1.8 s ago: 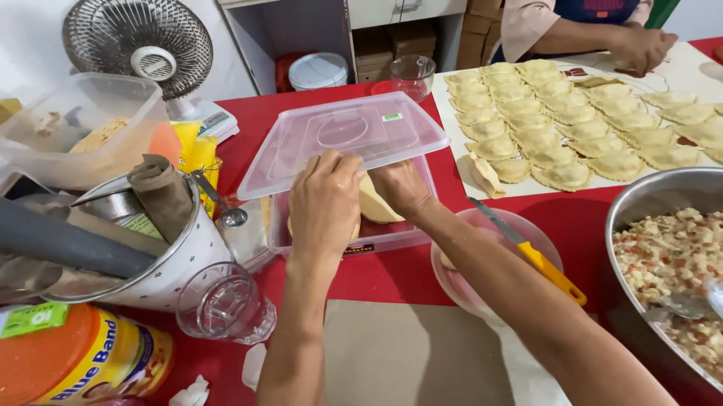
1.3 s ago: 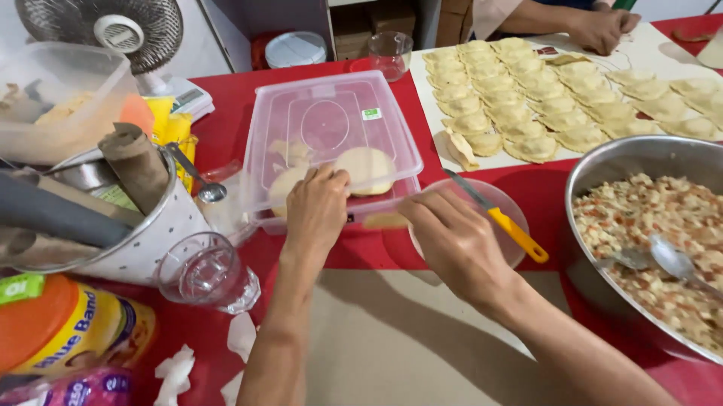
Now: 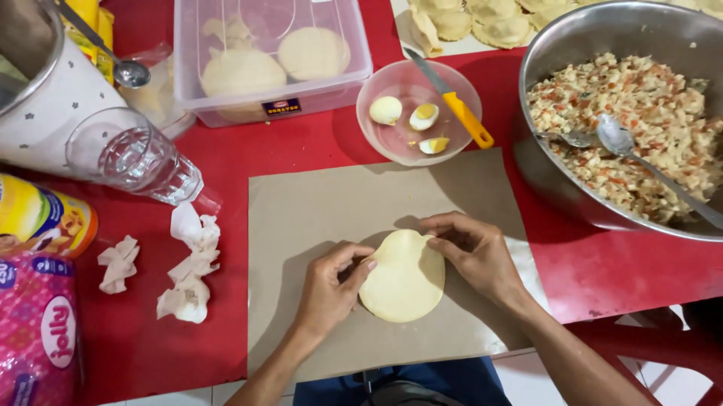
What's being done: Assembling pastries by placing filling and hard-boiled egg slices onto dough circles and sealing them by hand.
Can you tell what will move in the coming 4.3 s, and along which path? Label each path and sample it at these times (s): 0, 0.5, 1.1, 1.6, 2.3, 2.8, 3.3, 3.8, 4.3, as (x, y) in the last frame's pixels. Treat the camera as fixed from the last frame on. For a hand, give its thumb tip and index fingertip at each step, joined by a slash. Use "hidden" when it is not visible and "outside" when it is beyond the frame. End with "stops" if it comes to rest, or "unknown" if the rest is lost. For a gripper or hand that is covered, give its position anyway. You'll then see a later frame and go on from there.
smaller metal spoon: (565, 138) (565, 138) (564, 138) (564, 127) (561, 111) (539, 103) (529, 108) (539, 114) (454, 184)
long metal spoon: (644, 161) (644, 161) (612, 159) (625, 152) (641, 86) (600, 92) (551, 106) (600, 171) (603, 176)
left hand: (375, 263)/(377, 254) (392, 229)/(401, 217) (534, 139)/(533, 144) (553, 113)/(554, 109) (538, 109)/(538, 138) (491, 119)/(505, 127) (486, 136)/(495, 127) (498, 143)/(487, 163) (403, 237)/(399, 231)
right hand: (427, 242)/(422, 221) (636, 200)/(632, 196) (692, 176)/(708, 179) outside/(721, 191) (693, 84)/(706, 73) (654, 84)/(658, 95) (589, 97)/(596, 106) (646, 168)/(639, 170) (673, 188)/(665, 184)

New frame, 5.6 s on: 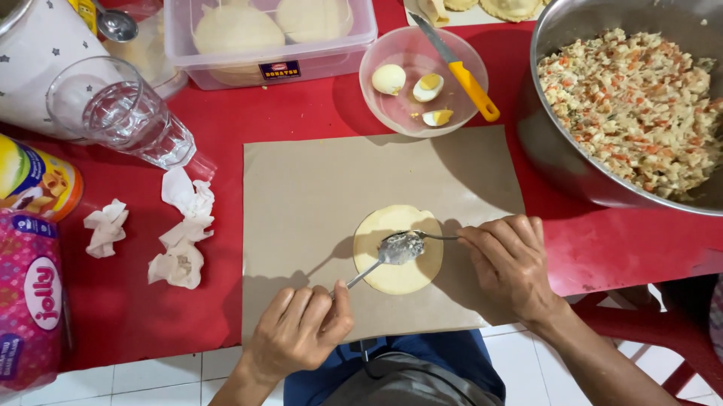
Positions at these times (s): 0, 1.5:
smaller metal spoon: (378, 263) (351, 257)
long metal spoon: (429, 236) (445, 253)
left hand: (332, 296)/(339, 291) (315, 311)/(324, 298)
right hand: (465, 237)/(462, 234) (488, 264)/(487, 264)

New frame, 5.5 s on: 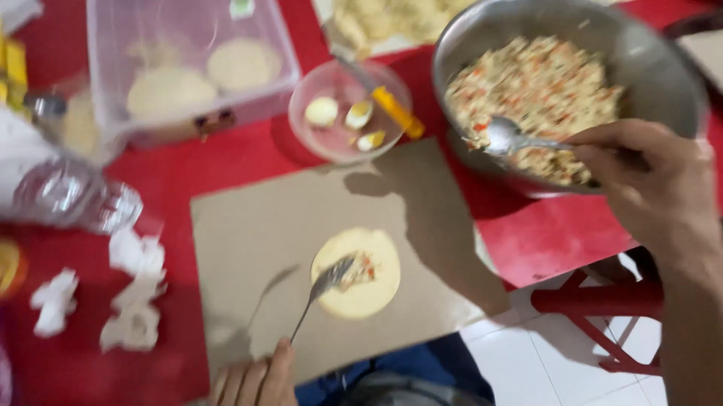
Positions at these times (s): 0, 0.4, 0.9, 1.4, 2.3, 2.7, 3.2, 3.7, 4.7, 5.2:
smaller metal spoon: (314, 294) (333, 292) (338, 291) (339, 292) (335, 229) (511, 143) (498, 141) stops
long metal spoon: (528, 141) (400, 250) (407, 248) (399, 255) (464, 199) (577, 140) (563, 141) stops
yellow-handled knife: (378, 92) (378, 92) (378, 92) (378, 92) (378, 92) (378, 92) (378, 92) (377, 85) (415, 157) (446, 198)
hard-boiled egg wedge: (371, 141) (371, 141) (371, 141) (371, 141) (371, 141) (371, 141) (371, 141) (371, 141) (359, 146) (353, 149)
left hand: (275, 377)/(286, 342) (293, 340)/(295, 339) (301, 339)/(304, 332) (305, 330)/(305, 330) (290, 289)/(293, 282) (497, 155)/(500, 145) (325, 115)/(328, 107) (363, 142)/(364, 123) (383, 131)/(382, 141) (359, 165)/(363, 136)
right hand: (583, 151)/(577, 142) (440, 241)/(430, 249) (450, 247)/(442, 254) (439, 257)/(433, 259) (519, 214)/(511, 205) (632, 159)/(622, 142) (525, 234)/(487, 211) (382, 105)/(382, 80) (430, 192)/(440, 141) (457, 231)/(461, 184)

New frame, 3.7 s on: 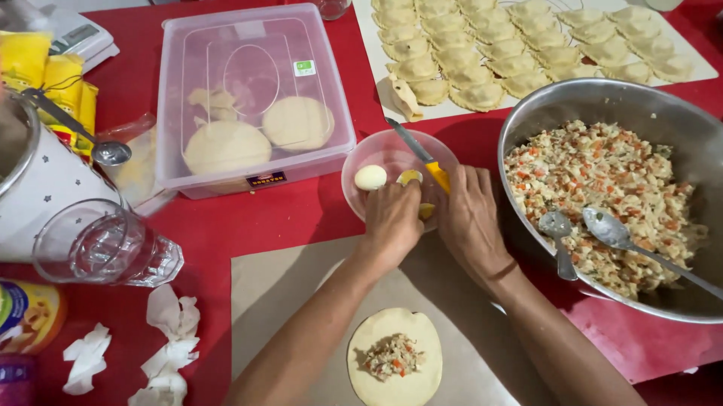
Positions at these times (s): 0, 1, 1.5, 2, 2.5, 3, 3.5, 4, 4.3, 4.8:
yellow-handled knife: (432, 166) (470, 250) (507, 308) (458, 382) (440, 403) outside outside outside outside (434, 402)
hard-boiled egg wedge: (426, 210) (413, 225) (405, 235) (376, 377) (376, 377) (378, 379) (377, 383) stops
left hand: (409, 218)/(412, 198) (429, 205)/(428, 215) (410, 251)/(415, 220) (377, 383)/(382, 346) (379, 384)/(384, 353) stops
right hand: (437, 189)/(440, 165) (486, 293)/(503, 243) (523, 354)/(529, 300) outside/(473, 386) outside outside outside outside outside outside

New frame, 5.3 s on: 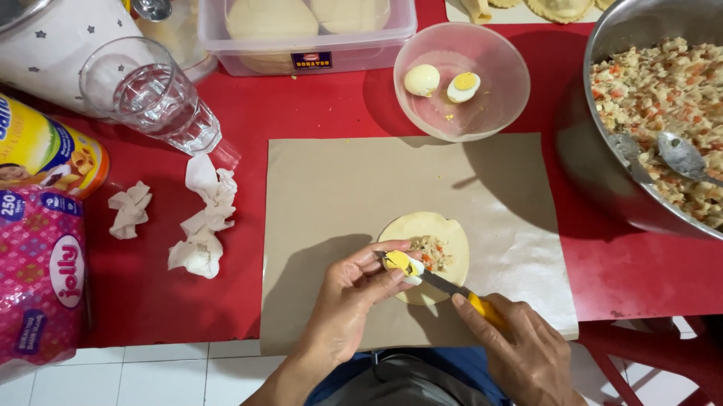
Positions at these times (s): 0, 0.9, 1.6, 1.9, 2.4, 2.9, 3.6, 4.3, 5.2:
yellow-handled knife: (461, 293) (523, 275) (506, 277) (502, 280) (496, 280) (496, 275) (506, 154) (492, 75) (492, 75)
hard-boiled egg wedge: (401, 267) (449, 121) (472, 125) (469, 118) stops
thin hard-boiled egg slice: (411, 264) (461, 233) (444, 244) (438, 250) (450, 257) (449, 259) (445, 258) (424, 250) (424, 250)
left hand: (404, 270)/(411, 247) (453, 127)/(465, 108) (463, 120)/(461, 119) (494, 170)/(494, 177) (436, 258)/(448, 251) (422, 255)/(438, 254) (438, 256)/(439, 256) (380, 254)/(382, 235) (413, 288)/(411, 232)
right hand: (510, 315)/(461, 298) (543, 308)/(511, 277) (538, 321)/(499, 283) (543, 313)/(496, 286) (541, 308)/(490, 286) (537, 305)/(487, 281) (521, 192)/(517, 157) (508, 152)/(492, 148) (453, 270)/(439, 233)

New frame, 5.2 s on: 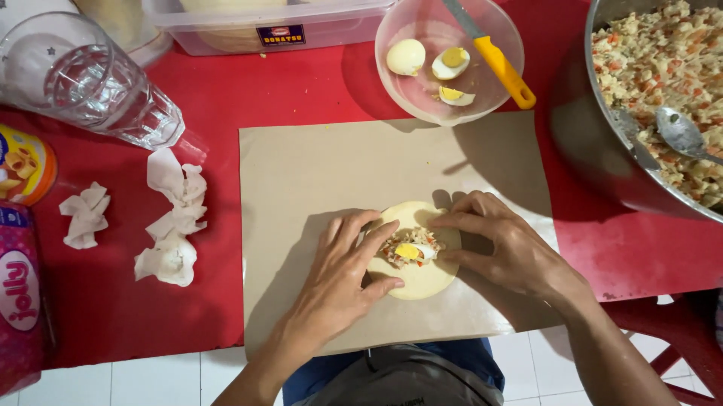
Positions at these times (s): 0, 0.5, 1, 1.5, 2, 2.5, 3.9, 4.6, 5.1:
left hand: (401, 284)/(397, 224) (390, 221)/(395, 198) (402, 225)/(405, 231) (390, 256)/(386, 240) (411, 295)/(396, 263) (399, 287)/(406, 283) (397, 209)/(400, 195) (411, 226)/(408, 229) (412, 239)/(411, 239)
right hand: (442, 262)/(426, 224) (419, 218)/(418, 195) (434, 227)/(432, 207) (461, 282)/(458, 262) (459, 305)/(459, 263) (428, 292)/(419, 282) (420, 289)/(407, 271) (430, 274)/(419, 257) (433, 257)/(422, 247)

